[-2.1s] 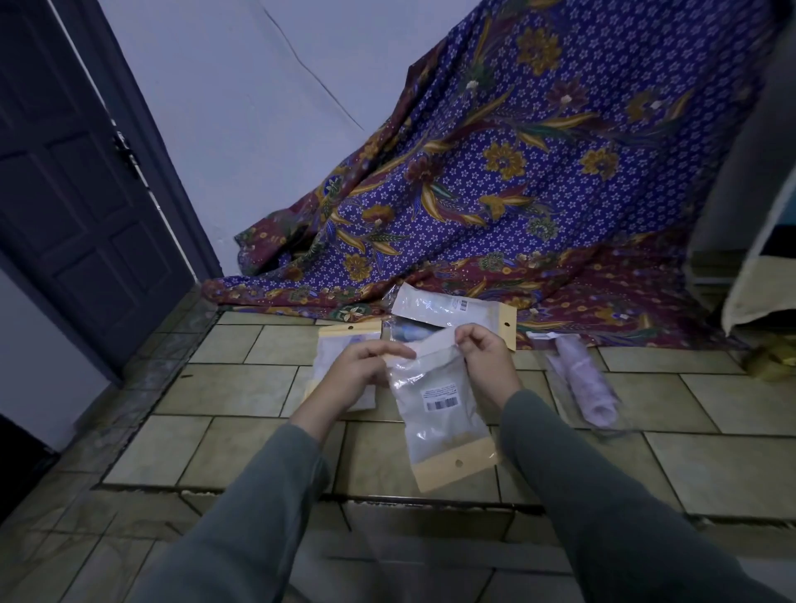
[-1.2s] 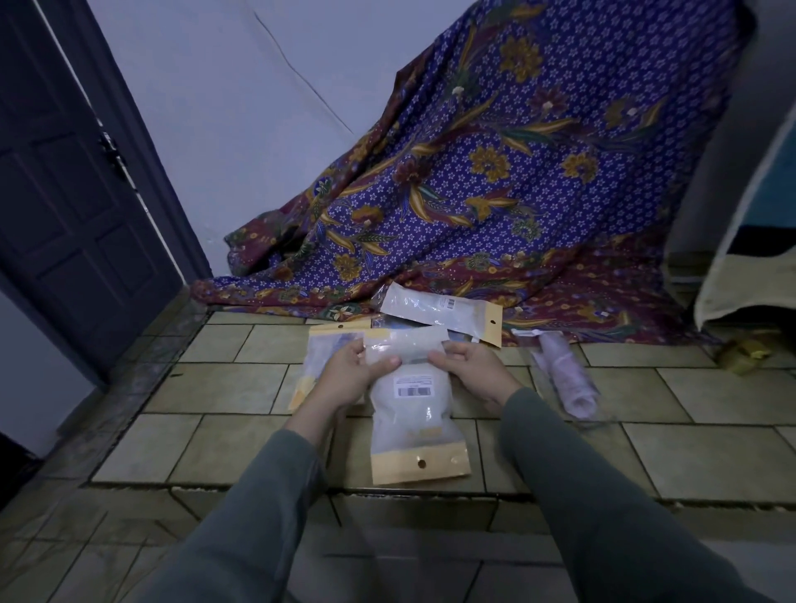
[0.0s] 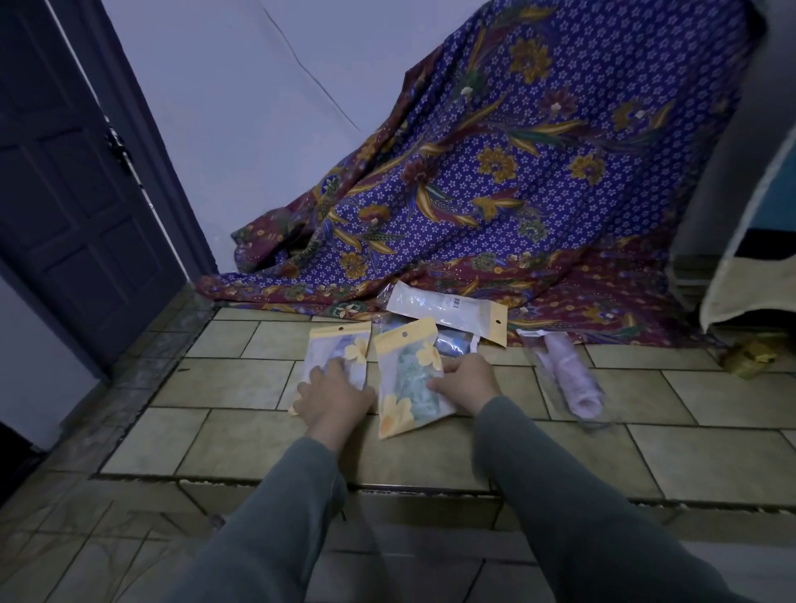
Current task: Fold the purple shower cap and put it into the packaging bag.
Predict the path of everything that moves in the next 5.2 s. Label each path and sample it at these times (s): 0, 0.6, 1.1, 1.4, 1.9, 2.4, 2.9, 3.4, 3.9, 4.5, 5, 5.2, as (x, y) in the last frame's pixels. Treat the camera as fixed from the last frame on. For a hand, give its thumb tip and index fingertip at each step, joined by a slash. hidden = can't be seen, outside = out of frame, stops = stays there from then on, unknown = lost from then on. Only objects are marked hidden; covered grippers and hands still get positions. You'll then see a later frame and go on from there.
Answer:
yellow floral packet with green shower cap: (409, 377) (346, 362) (358, 347) (382, 364) stops
yellow floral packet with blue shower cap: (446, 311) (446, 311) (446, 311) (428, 305) (437, 289) (466, 321) (454, 356) (448, 349) (445, 353) (436, 289) (440, 373) (426, 379)
yellow floral packet with purple shower cap: (333, 361) (310, 361) (302, 369) stops
left hand: (368, 388)/(341, 362) (346, 379)/(312, 362) (379, 341)/(362, 328) (409, 314)/(381, 300) (408, 278)/(408, 280) (444, 283)/(437, 272) (432, 295)/(415, 273) (446, 293)/(435, 299) (437, 311)/(423, 296) (412, 311)/(416, 300) (398, 393)/(348, 356) (390, 392)/(347, 358)
right hand: (430, 381)/(442, 382) (370, 376)/(382, 388) (403, 319)/(401, 317) (438, 297)/(441, 290) (445, 289)/(448, 280) (447, 276)/(449, 260) (455, 284)/(456, 270) (482, 279)/(474, 273) (451, 316)/(455, 308) (504, 268)/(474, 304) (458, 386)/(479, 384) (443, 398)/(466, 392)

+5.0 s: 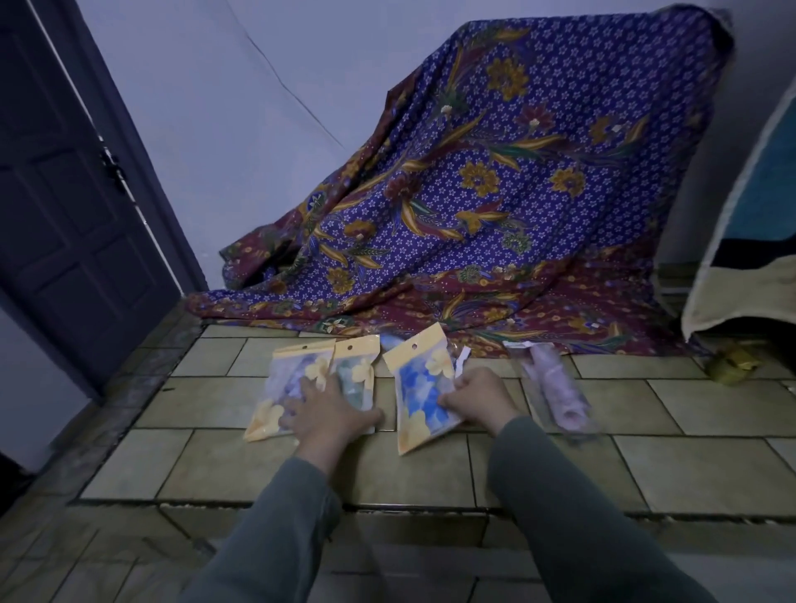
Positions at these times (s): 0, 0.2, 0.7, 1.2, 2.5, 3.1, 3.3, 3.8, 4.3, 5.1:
yellow floral packet with blue shower cap: (424, 388) (410, 394) (383, 394) (401, 395) stops
clear bag with blue shower cap: (393, 342) (393, 342) (393, 342) (424, 349) (465, 336) (463, 343) (462, 339) (466, 350) (478, 312) (436, 388)
left hand: (383, 409)/(333, 372) (375, 408)/(332, 374) (363, 405)/(319, 383) (380, 333)/(361, 332) (448, 298)/(446, 283) (434, 307)/(445, 304) (450, 299)/(442, 313) (455, 316)/(454, 310) (435, 346)/(448, 322) (422, 387)/(382, 369)
right hand: (443, 401)/(463, 399) (428, 413)/(450, 407) (388, 412)/(415, 415) (421, 325)/(426, 336) (460, 293)/(462, 283) (469, 299)/(470, 296) (470, 301)/(469, 300) (465, 319)/(475, 297) (462, 337)/(467, 333) (421, 405)/(437, 418)

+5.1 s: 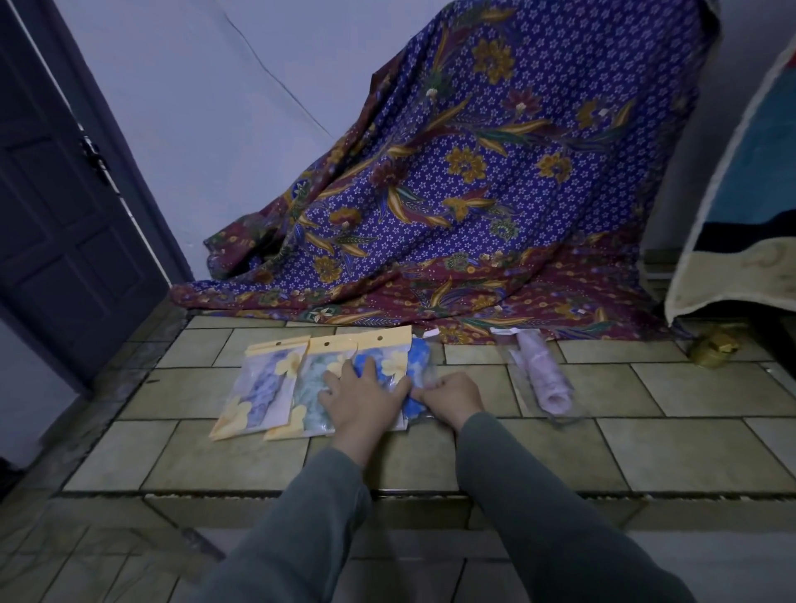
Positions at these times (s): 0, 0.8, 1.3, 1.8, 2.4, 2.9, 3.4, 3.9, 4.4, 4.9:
clear bag with lilac shower cap: (541, 373) (547, 370) (541, 368) (509, 353) (495, 373) (487, 337) (478, 289) (468, 354) (452, 374) (448, 356)
left hand: (409, 374)/(369, 357) (522, 406)/(534, 380) (507, 374)/(513, 364) (491, 353)/(490, 349) (487, 381)/(481, 383) (482, 368)/(459, 352) (463, 322)/(457, 318) (434, 378)/(393, 356) (430, 383)/(397, 358) (333, 371)/(293, 360)
right hand: (408, 392)/(424, 404) (559, 375)/(560, 366) (526, 382)/(538, 352) (513, 352)/(510, 346) (497, 381)/(501, 381) (494, 361)/(496, 370) (468, 350)/(467, 328) (468, 365)/(482, 377) (460, 379)/(470, 391) (400, 375)/(412, 355)

